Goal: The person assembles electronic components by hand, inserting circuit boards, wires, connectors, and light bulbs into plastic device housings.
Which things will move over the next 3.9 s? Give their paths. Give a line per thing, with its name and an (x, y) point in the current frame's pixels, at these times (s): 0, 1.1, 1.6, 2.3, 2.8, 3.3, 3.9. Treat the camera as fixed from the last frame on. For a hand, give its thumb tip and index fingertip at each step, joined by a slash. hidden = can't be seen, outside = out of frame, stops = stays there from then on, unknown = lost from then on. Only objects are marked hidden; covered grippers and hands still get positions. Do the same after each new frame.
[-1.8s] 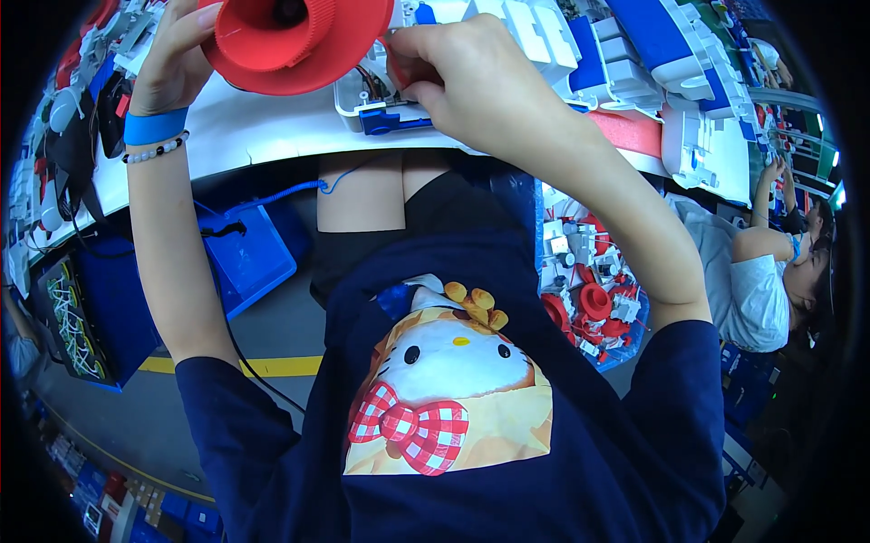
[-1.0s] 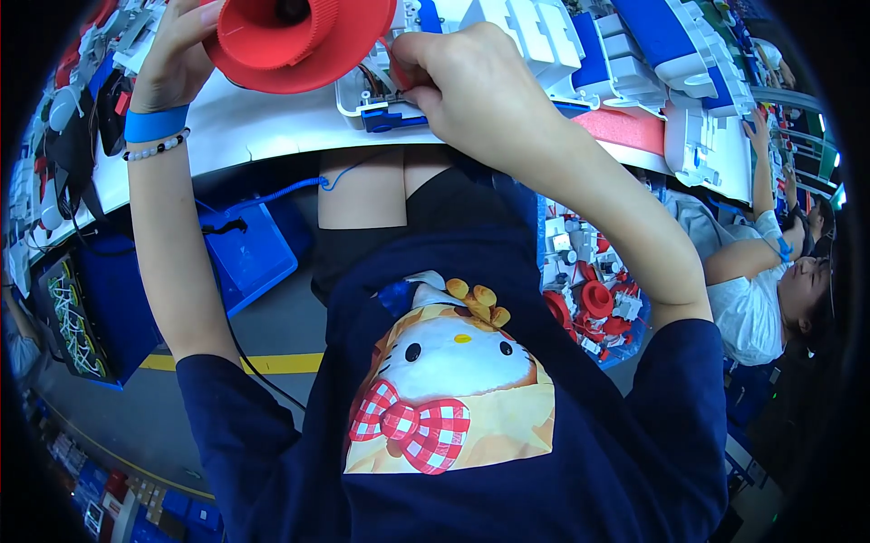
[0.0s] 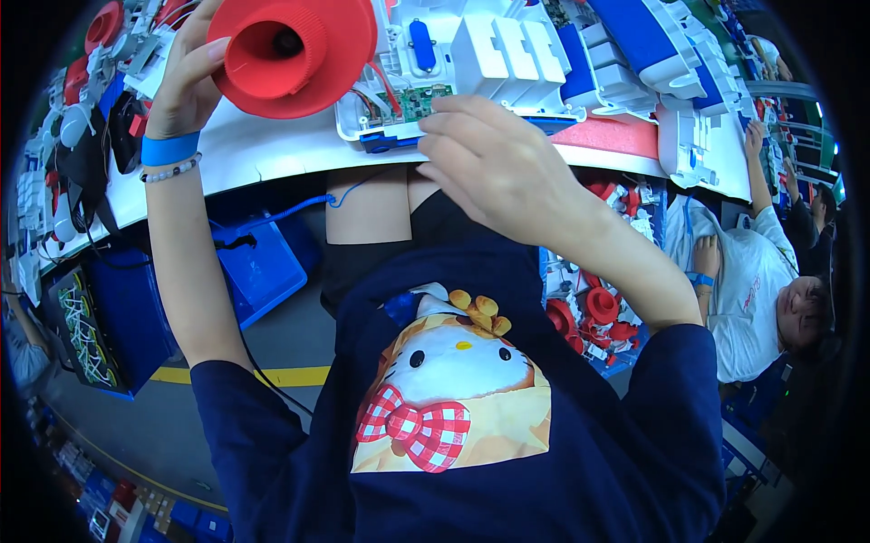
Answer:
red horn-shaped assembly with wires: hidden hidden (301, 55) (303, 47) (262, 79) outside hidden
white and blue housing with circuit board: (462, 75) (464, 72) (464, 68) (466, 60) (455, 58) outside hidden
right hand: (446, 164)/(444, 150) (428, 125)/(416, 102) (421, 117)/(408, 102) (421, 131)/(408, 117) (469, 143)/(457, 114) (453, 109)/(473, 100) unknown

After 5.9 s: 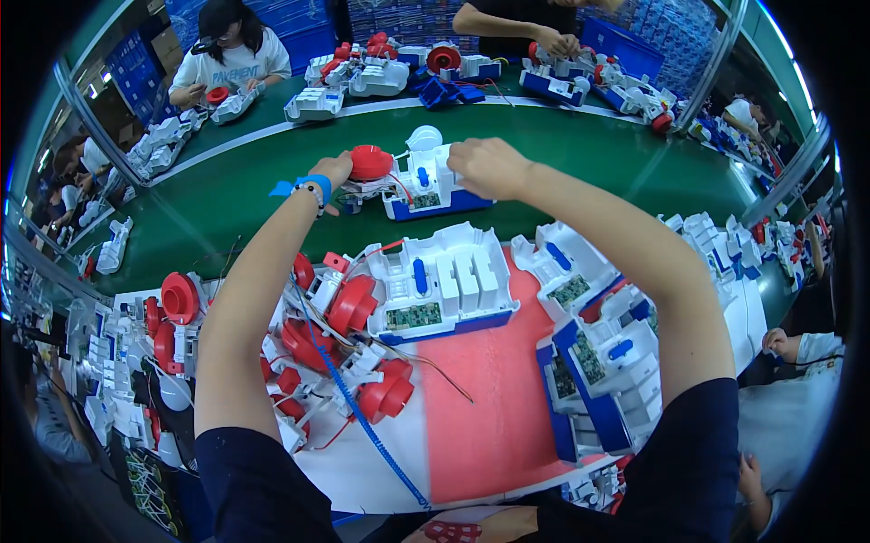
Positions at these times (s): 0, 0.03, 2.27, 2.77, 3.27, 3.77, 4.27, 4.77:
red horn-shaped assembly with wires: (367, 170) (365, 167) (586, 209) stops
white and blue housing with circuit board: (435, 183) (434, 181) (623, 213) stops
white and blue housing with circuit board: (614, 373) (614, 373) (614, 373) (614, 373) (596, 360) (598, 348) (556, 441) (434, 478)

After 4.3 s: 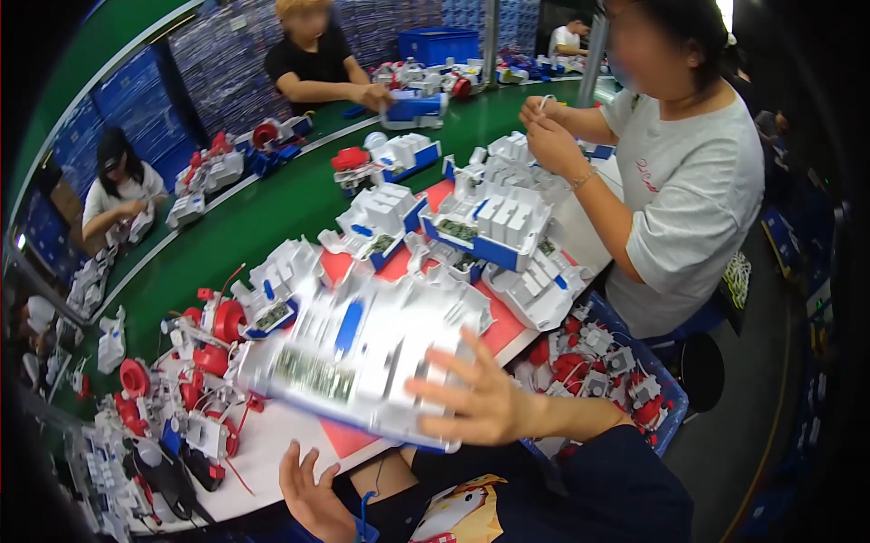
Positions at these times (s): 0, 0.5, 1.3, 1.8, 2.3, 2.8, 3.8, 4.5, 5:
white and blue housing with circuit board: (370, 356) (340, 449) (347, 408) (350, 403) (356, 397) stops
left hand: (305, 486)/(281, 453) (267, 499)/(287, 466) (320, 461)/(310, 433) (323, 453)/(308, 430) (292, 454)/(282, 429) (364, 489)/(364, 483) (254, 505)/(256, 502) (167, 444)/(163, 450) (178, 439)/(175, 450)
right hand: (437, 419)/(436, 419) (407, 477)/(402, 472) (425, 423)/(406, 416) (423, 421)/(408, 411) (452, 434)/(447, 437) (364, 492)/(365, 478) (414, 465)/(411, 464) (431, 460)/(439, 457) (428, 460)/(438, 458)

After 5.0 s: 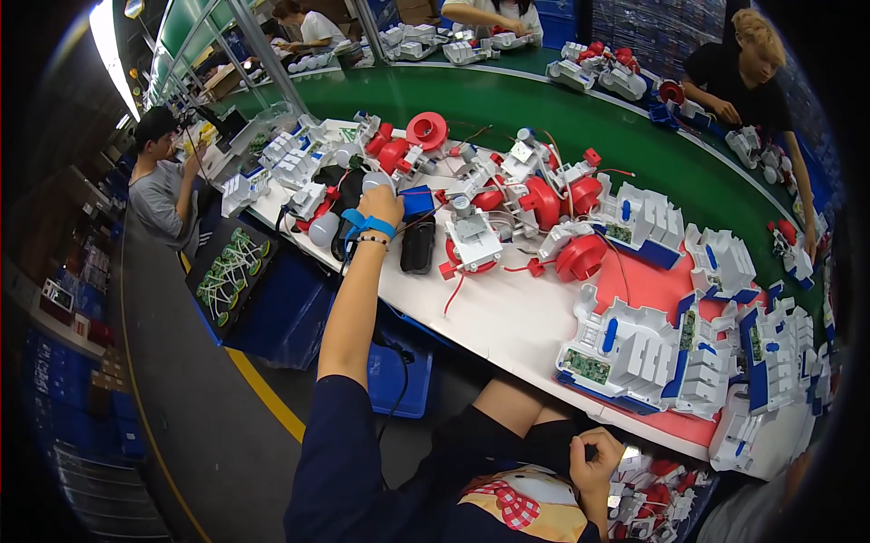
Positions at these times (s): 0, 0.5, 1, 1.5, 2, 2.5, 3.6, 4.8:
white light bulb with wire: (377, 183) (312, 188) (192, 208) (546, 343) (527, 280) (545, 282) (538, 276) (536, 287)
left hand: (404, 197)/(388, 200) (297, 95)/(311, 96) (246, 84)/(267, 57) (476, 307)/(488, 293) (535, 314)/(541, 286) (555, 336)/(558, 329) (559, 326)/(565, 316) (543, 410)/(551, 378)
right hand: (575, 438)/(582, 444) (570, 438)/(577, 445) (549, 433)/(557, 438) (577, 401)/(588, 385) (568, 404)/(569, 403) (566, 405)/(567, 404) (565, 342)/(572, 336) (568, 387)/(576, 394)

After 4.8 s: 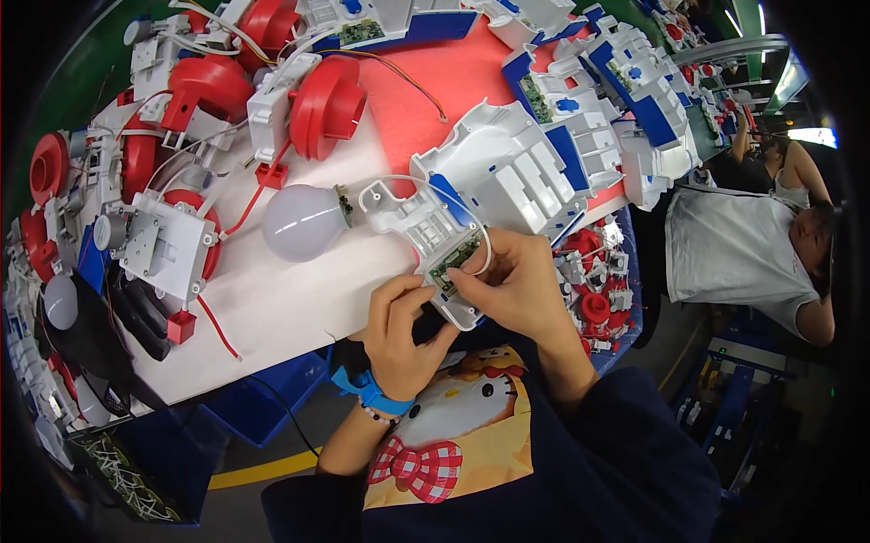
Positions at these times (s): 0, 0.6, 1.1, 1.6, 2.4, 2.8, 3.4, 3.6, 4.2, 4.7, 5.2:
white and blue housing with circuit board: (483, 197) (497, 180) (482, 188) (474, 184) (470, 185) (478, 190) (479, 203) (476, 205) (473, 206) (477, 205) (491, 198)
white light bulb with wire: (306, 223) (299, 201) (287, 203) (285, 203) (276, 213) (304, 207) (302, 206) (302, 206) (299, 225) (301, 236) (317, 212)
left hand: (451, 316)/(430, 287) (450, 316)/(423, 291) (429, 308)/(402, 283) (428, 311)/(399, 284) (424, 311)/(398, 296) (447, 306)/(424, 292) (467, 321)/(431, 299) (456, 330)/(429, 305) (441, 304)/(425, 299) (459, 284)/(437, 281) (469, 272)/(463, 271)
right hand: (455, 274)/(472, 274) (442, 272)/(462, 267) (423, 275)/(431, 263) (419, 277)/(423, 264) (411, 291)/(420, 281) (441, 284)/(450, 275) (504, 325)/(512, 326) (506, 291)/(477, 286) (473, 298)/(451, 302) (484, 309)/(493, 315) (477, 301)/(477, 290)

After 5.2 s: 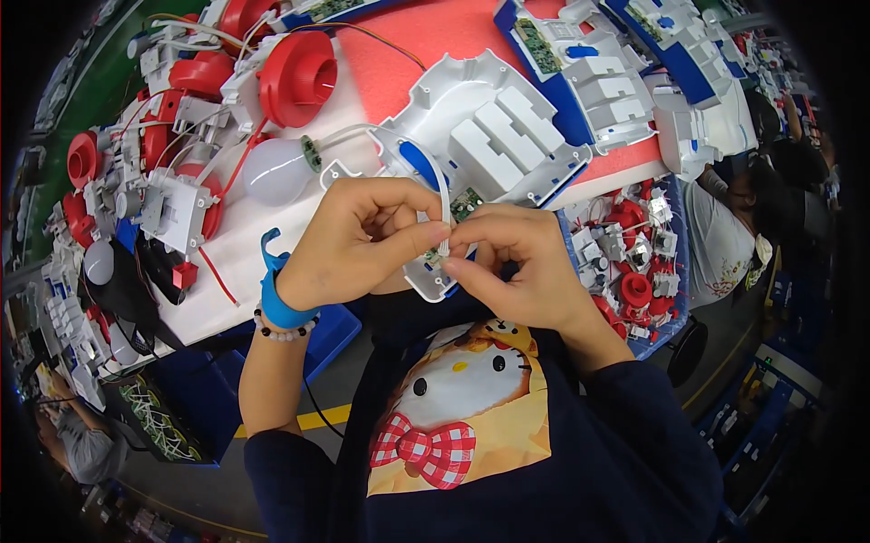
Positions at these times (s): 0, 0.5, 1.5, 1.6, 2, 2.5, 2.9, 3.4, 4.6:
white and blue housing with circuit board: (469, 149) (469, 149) (461, 162) (462, 160) (466, 162) (468, 158) (468, 157) (465, 156) (451, 160)
white light bulb with wire: (280, 171) (279, 170) (287, 174) (287, 175) (294, 172) (304, 168) (303, 161) (303, 160) (288, 179)
left hand: (438, 229)/(434, 228) (425, 223)/(431, 212) (456, 313)/(409, 243) (462, 312)/(416, 243) (457, 288)/(426, 252) (465, 281)/(435, 252) (467, 280)/(437, 252) (468, 278)/(436, 252) (468, 289)/(430, 253)
right hand: (455, 262)/(453, 250) (431, 237)/(438, 238) (446, 244)/(463, 247) (446, 243)/(464, 247) (451, 249)/(467, 246) (460, 242)/(471, 239) (459, 242)/(469, 237) (455, 239)/(468, 238) (473, 254)/(480, 254)

